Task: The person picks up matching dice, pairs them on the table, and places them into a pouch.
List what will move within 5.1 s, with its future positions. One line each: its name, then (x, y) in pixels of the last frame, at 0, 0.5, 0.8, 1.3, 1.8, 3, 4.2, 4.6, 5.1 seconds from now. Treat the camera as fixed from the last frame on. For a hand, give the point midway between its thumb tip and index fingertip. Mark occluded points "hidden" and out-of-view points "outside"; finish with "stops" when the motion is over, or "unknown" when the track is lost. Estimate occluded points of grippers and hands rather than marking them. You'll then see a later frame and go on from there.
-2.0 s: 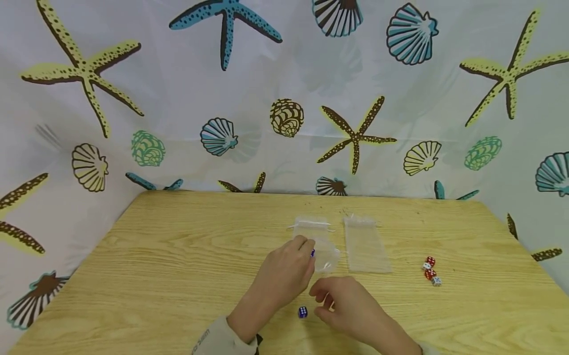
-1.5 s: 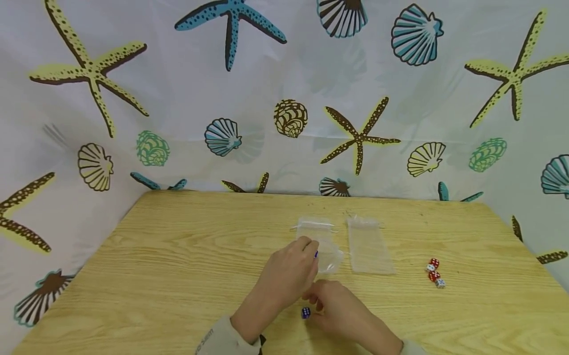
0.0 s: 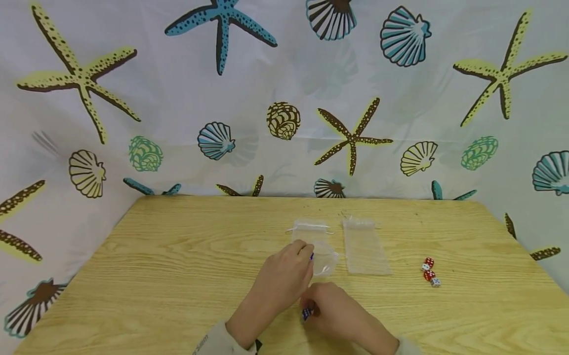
blue die: (308, 314) (315, 307) (324, 298) (332, 273) (325, 261) (317, 258) stops
left hand: (296, 248) (295, 248) (294, 248) (296, 249) (296, 250) (295, 248) (280, 240) (276, 240) (270, 238)
right hand: (291, 302) (297, 295) (304, 288) (311, 266) (305, 255) (306, 261) (322, 242) (325, 241) (329, 241)

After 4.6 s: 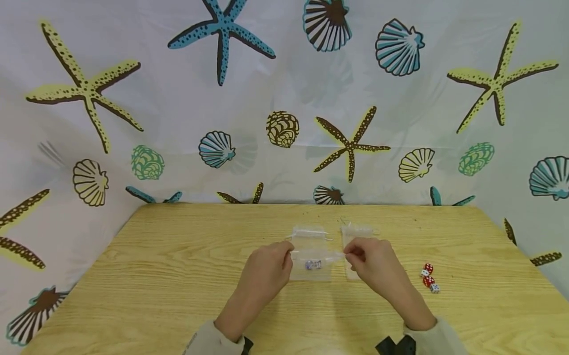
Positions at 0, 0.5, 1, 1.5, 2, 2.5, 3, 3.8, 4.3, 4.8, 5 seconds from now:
blue die: (317, 264) (318, 264) (318, 264) (319, 266) (316, 273) (316, 272) (301, 281) (265, 280) (267, 276) stops
blue die: (309, 265) (309, 265) (308, 265) (309, 266) (307, 274) (307, 273) (293, 283) (255, 283) (256, 278) (258, 268) (258, 269)
sheer white drawstring pouch: (315, 261) (314, 261) (314, 261) (315, 262) (314, 263) (310, 262) (300, 266) (263, 265) (263, 253) stops
left hand: (276, 245) (270, 244) (264, 241) (259, 240) (256, 239) (254, 236) (237, 240) (201, 237) (207, 228) (227, 243) (232, 252)
right hand: (324, 247) (328, 247) (332, 247) (336, 246) (347, 241) (346, 241) (332, 244) (296, 241) (285, 229) (269, 244) (262, 250)

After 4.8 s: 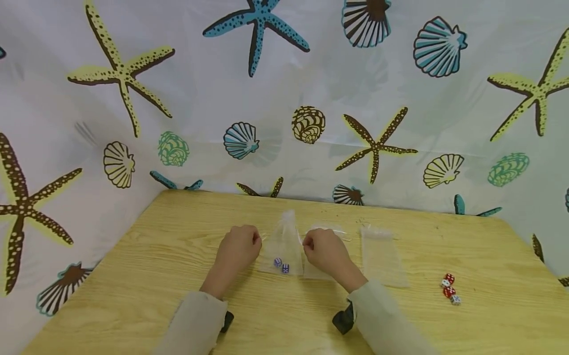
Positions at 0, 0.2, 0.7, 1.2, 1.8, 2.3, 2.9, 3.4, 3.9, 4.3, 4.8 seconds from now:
white die: (456, 300) (456, 300) (456, 300) (456, 300) (456, 300) (456, 300) (456, 300) (456, 300) (457, 295) (454, 296) (428, 295)
left hand: (247, 235) (251, 244) (251, 252) (252, 250) (280, 244) (304, 252) (306, 258) (305, 261) stops
right hand: (288, 240) (280, 245) (274, 249) (282, 248) (320, 251) (356, 254) (406, 257) (420, 274) (425, 284) (421, 287) (399, 286)

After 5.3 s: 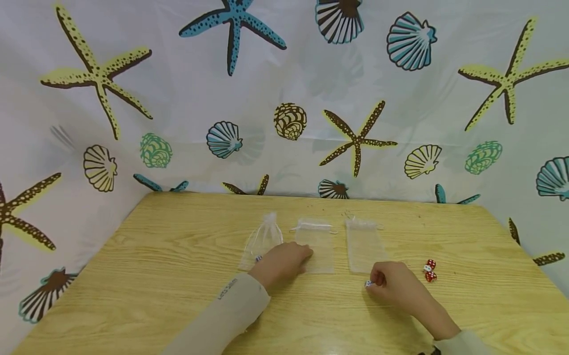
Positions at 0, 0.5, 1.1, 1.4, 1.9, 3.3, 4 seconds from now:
white die: (369, 285) (335, 299) (331, 307) stops
right hand: (346, 276) (316, 288) (318, 290) (342, 279) (389, 258) (396, 260) (390, 254)

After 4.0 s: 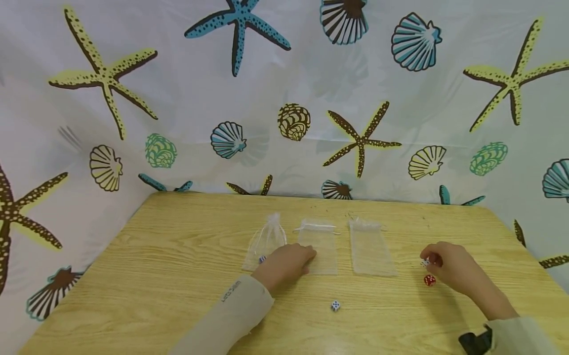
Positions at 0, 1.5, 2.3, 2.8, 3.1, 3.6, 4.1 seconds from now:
white die: (425, 262) (348, 296) (335, 305) stops
left hand: (293, 258) (292, 257) (292, 257) (289, 257) (288, 252) (293, 248) (294, 241)
right hand: (394, 255) (326, 284) (314, 293) (319, 289) (323, 282) (326, 266) (325, 251)

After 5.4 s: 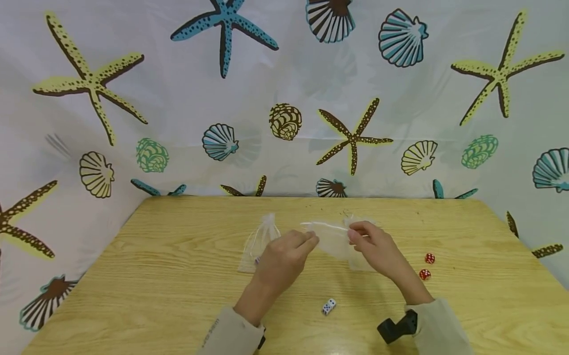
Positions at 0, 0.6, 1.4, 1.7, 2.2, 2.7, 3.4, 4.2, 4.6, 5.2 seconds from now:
sheer white drawstring pouch: (332, 243) (341, 245) (343, 253) (340, 253) (334, 256) (326, 254) (325, 248) (329, 243) (335, 243) (331, 245)
left hand: (296, 233) (310, 247) (292, 229) (289, 224) (295, 232) (295, 235) (295, 236) (299, 234) (310, 238) (301, 237)
right hand: (327, 224) (332, 221) (332, 219) (327, 220) (324, 222) (322, 224) (320, 233) (320, 232) (319, 233) (312, 238)

